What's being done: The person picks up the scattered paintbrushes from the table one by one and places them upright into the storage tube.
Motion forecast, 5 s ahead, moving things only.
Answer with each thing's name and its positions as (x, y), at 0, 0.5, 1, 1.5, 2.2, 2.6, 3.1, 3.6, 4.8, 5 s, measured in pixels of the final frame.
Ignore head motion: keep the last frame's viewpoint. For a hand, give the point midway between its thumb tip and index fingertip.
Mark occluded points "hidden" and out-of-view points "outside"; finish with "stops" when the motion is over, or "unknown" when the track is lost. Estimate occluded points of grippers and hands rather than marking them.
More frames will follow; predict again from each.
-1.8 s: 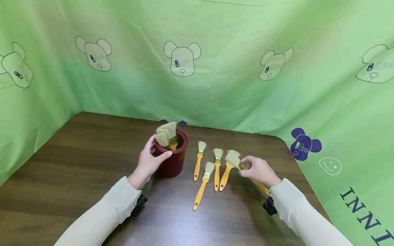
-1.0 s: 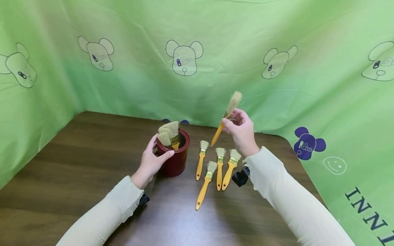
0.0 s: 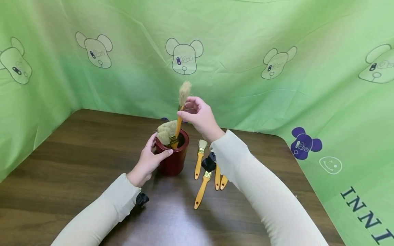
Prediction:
wide paintbrush with orange handle: (181, 111) (180, 125) (179, 133) (178, 138) stops
wide paintbrush with orange handle: (224, 181) (224, 181) (224, 181) (224, 181) (224, 181) (229, 169) (240, 171) (248, 176) (242, 153) (237, 144)
right hand: (191, 107) (190, 118) (189, 126) (193, 125) (241, 152) (241, 163) (248, 169) (253, 176) (248, 148) (245, 138)

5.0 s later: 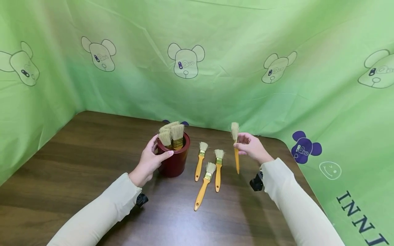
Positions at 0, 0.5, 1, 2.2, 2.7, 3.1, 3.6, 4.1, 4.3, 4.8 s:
wide paintbrush with orange handle: (236, 148) (224, 128) (206, 111) (188, 130) (183, 139) (175, 144) stops
narrow paintbrush with orange handle: (219, 170) (219, 170) (219, 170) (219, 170) (219, 170) (219, 170) (219, 170) (218, 171) (222, 172) (236, 178)
right hand: (245, 141) (234, 120) (216, 104) (200, 124) (195, 135) (203, 136) (232, 149) (230, 168) (233, 172) (250, 181)

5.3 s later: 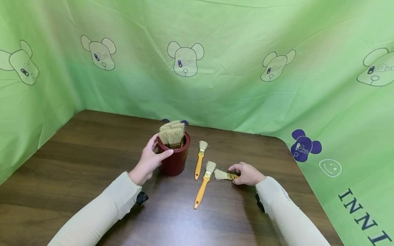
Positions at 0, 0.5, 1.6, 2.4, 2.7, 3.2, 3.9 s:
narrow paintbrush with orange handle: (236, 178) (237, 178) (233, 152) (222, 131) (217, 124) (205, 116) (191, 122)
right hand: (242, 178) (242, 179) (241, 149) (235, 126) (232, 119) (219, 112) (204, 117)

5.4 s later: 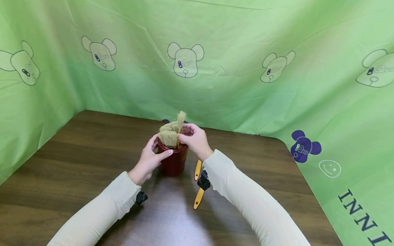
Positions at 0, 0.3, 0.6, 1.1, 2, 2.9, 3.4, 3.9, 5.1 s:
narrow paintbrush with orange handle: (201, 193) (201, 193) (201, 193) (201, 193) (208, 182) (221, 181) (223, 180) (223, 180) (217, 170)
right hand: (189, 131) (189, 131) (191, 131) (217, 149) (216, 177) (225, 171) (226, 176) (228, 177) (225, 157)

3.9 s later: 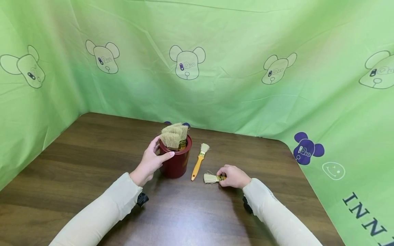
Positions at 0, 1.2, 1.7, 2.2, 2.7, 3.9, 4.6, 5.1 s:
narrow paintbrush with orange handle: (227, 180) (222, 166) (222, 150) (215, 136) (219, 121) (196, 124) (189, 132) (185, 136)
right hand: (230, 180) (228, 160) (231, 143) (227, 132) (233, 115) (209, 118) (199, 129) (196, 133)

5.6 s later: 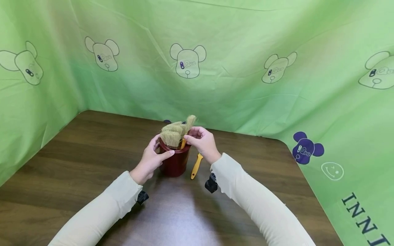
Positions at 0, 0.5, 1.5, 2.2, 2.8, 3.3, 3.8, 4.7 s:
narrow paintbrush with orange handle: (199, 160) (199, 160) (201, 162) (219, 173) (222, 174) (220, 172) (218, 172) (221, 170)
right hand: (197, 134) (202, 132) (211, 167) (237, 182) (232, 172) (225, 171) (223, 172) (226, 166)

